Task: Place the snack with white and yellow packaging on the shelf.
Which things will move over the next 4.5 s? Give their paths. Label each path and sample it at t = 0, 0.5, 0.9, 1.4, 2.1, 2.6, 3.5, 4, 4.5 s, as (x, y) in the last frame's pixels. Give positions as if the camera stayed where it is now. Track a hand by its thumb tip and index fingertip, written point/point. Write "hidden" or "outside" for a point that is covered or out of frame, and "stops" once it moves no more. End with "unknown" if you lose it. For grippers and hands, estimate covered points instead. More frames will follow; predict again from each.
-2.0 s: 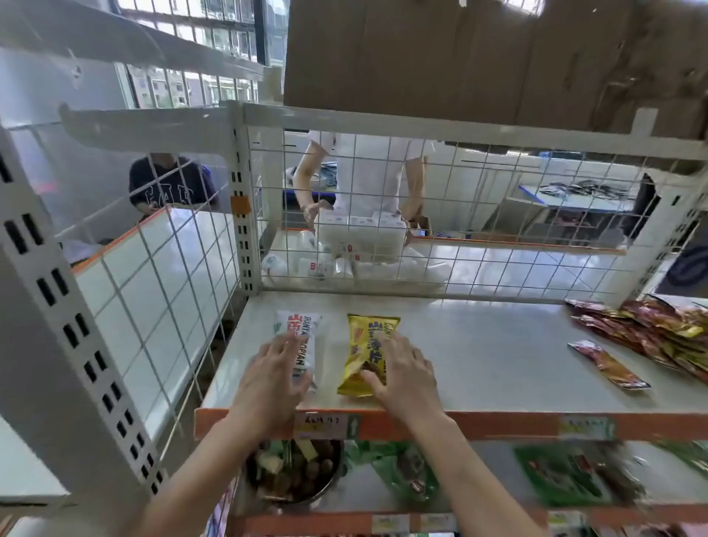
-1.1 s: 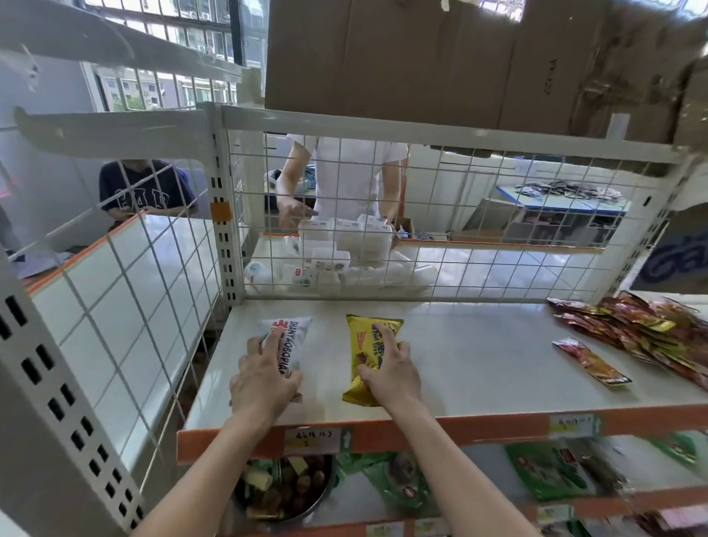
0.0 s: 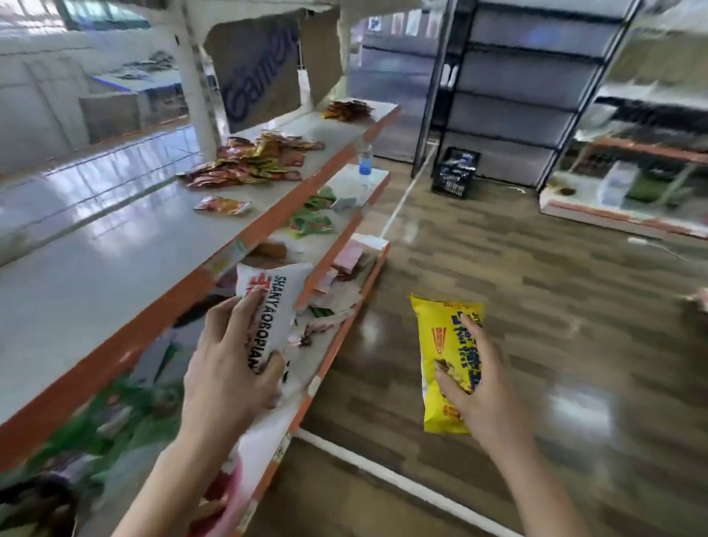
white snack bag: (265, 323) (469, 276) (517, 241) (539, 216) (635, 181) (690, 168) outside outside outside
yellow snack bag: (449, 363) (640, 362) (661, 326) (655, 281) outside outside outside outside outside
left hand: (278, 352)/(260, 285) (466, 297)/(469, 245) (512, 258)/(521, 215) (534, 229)/(544, 194) (624, 196)/(645, 164) (681, 181)/(704, 156) outside outside outside
right hand: (434, 369)/(461, 312) (623, 359)/(670, 322) (643, 325)/(702, 292) (641, 279)/(691, 253) outside outside outside outside outside

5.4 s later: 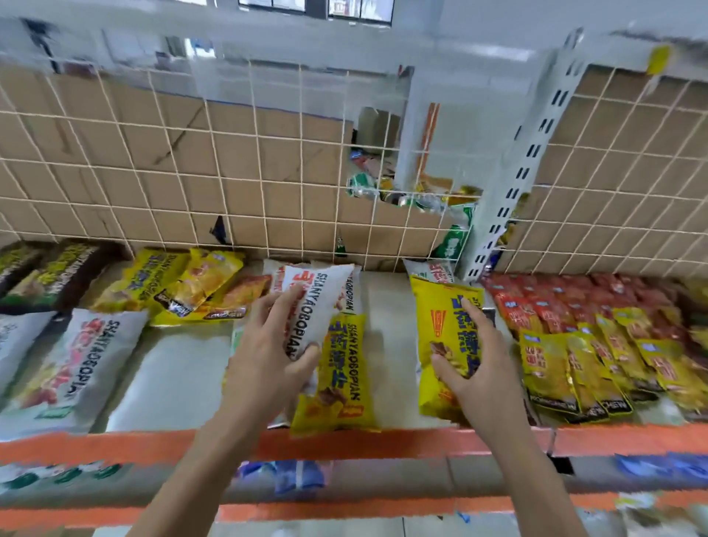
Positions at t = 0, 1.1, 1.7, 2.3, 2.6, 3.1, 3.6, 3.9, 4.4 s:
white snack bag: (308, 321) (391, 287) stops
yellow snack bag: (448, 347) (477, 298) (414, 314) (192, 372) (134, 372) (141, 333) (136, 354) (142, 359) (149, 361)
left hand: (320, 338)/(305, 281) (410, 291)/(393, 260) (237, 355)/(213, 323) outside outside outside (15, 337)/(46, 309) outside/(30, 315) (26, 345)/(23, 303)
right hand: (431, 354)/(459, 295) (459, 305)/(483, 253) (396, 326)/(407, 265) (180, 387)/(192, 311) (127, 384)/(148, 311) (135, 335)/(160, 278) (131, 354)/(158, 296) (134, 360)/(170, 308) (18, 343)/(93, 308)

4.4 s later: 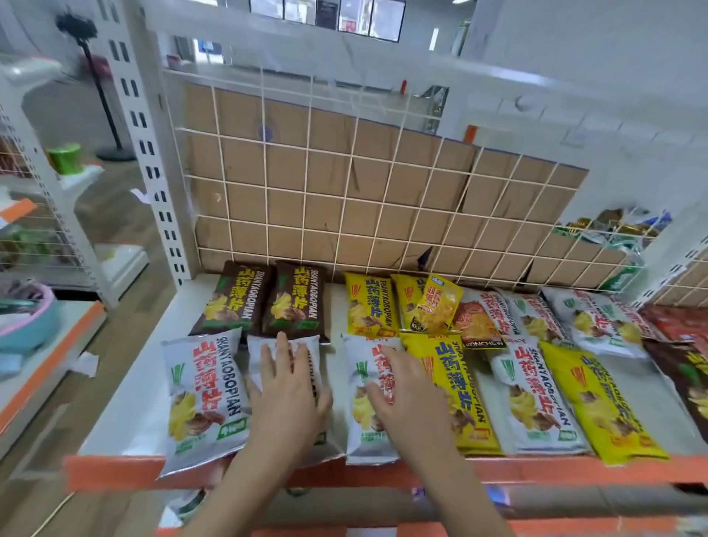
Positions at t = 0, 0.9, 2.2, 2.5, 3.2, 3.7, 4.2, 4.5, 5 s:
white snack bag: (290, 393) (296, 395) (548, 431) (577, 414) (563, 353) (556, 369) (532, 385) (539, 386) (590, 383)
white snack bag: (372, 396) (373, 390) outside outside (625, 401) (661, 399) stops
yellow snack bag: (597, 401) (597, 401) (597, 401) (597, 401) (597, 401) (597, 401) (593, 402) (595, 401) (665, 373)
left hand: (326, 374)/(303, 332) (326, 392)/(318, 341) (556, 435)/(554, 369) (584, 418)/(583, 356) (568, 355)/(568, 307) (563, 373)/(555, 323) (541, 388)/(533, 333) (548, 388)/(539, 333) (612, 383)/(580, 330)
right hand: (369, 376)/(379, 339) (363, 387)/(373, 339) outside outside (626, 388)/(633, 346) (649, 376)/(620, 342) (573, 387)/(573, 339) (578, 385)/(580, 337) (647, 358)/(657, 309)

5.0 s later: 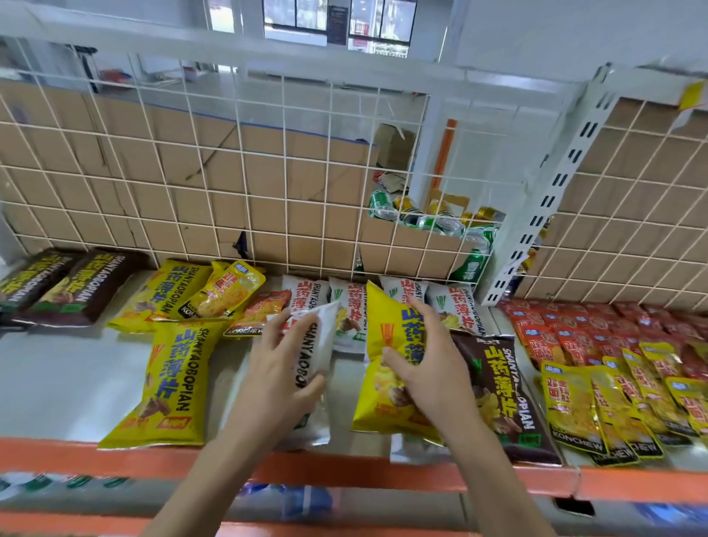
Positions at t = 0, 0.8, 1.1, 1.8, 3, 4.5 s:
white snack bag: (301, 371) (347, 390) (341, 390) stops
yellow snack bag: (396, 363) (466, 380) (560, 397) outside (502, 462) (106, 334)
brown snack bag: (503, 396) (503, 396) (503, 396) (501, 391) (199, 488) outside
left hand: (327, 372)/(320, 314) (383, 382)/(374, 371) (429, 373)/(431, 345) (536, 403)/(504, 340) (221, 492)/(209, 401) outside
right hand: (383, 347)/(407, 293) (449, 357)/(483, 308) (544, 379)/(588, 332) outside (479, 451)/(510, 378) (90, 328)/(113, 267)

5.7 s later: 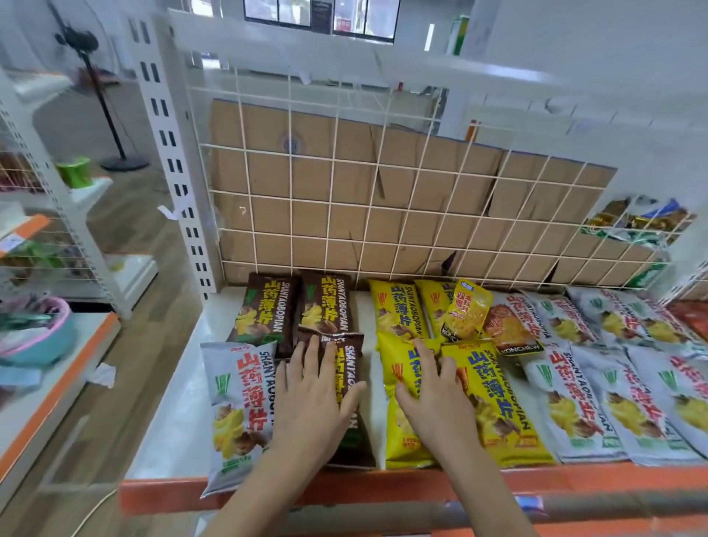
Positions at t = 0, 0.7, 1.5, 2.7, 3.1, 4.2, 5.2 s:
white snack bag: (238, 410) (248, 410) (205, 397) (618, 449) (671, 390) outside outside
left hand: (367, 381)/(330, 330) (280, 388)/(214, 339) (223, 376)/(182, 315) (624, 430)/(592, 351) (682, 376)/(655, 311) outside (498, 353)/(476, 329)
right hand: (397, 378)/(418, 334) (392, 378)/(414, 336) (408, 392)/(421, 346) outside outside outside (699, 352)/(686, 319)

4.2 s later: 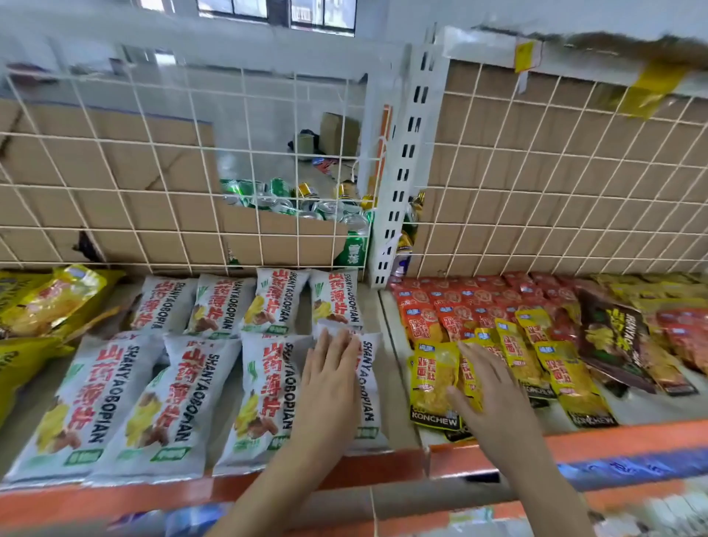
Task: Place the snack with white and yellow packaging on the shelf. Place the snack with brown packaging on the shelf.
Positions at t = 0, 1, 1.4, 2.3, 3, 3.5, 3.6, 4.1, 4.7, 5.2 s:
small yellow Konchew packet: (53, 300) (53, 300) (52, 302) outside outside outside outside (118, 360) outside (495, 411)
small red Konchew packet: (94, 322) (94, 322) (94, 322) (94, 322) (94, 302) (188, 319) (217, 342) (406, 495) outside outside
left hand: (356, 374)/(356, 331) outside (30, 313)/(20, 285) outside outside outside outside (122, 365)/(126, 347) outside/(400, 518) (506, 417)/(514, 400)
right hand: (446, 382)/(455, 340) (285, 336)/(299, 298) (233, 329)/(251, 292) (119, 303)/(137, 281) (100, 291)/(101, 293) (194, 315)/(202, 295) (227, 336)/(230, 314) (422, 497)/(410, 485) outside outside

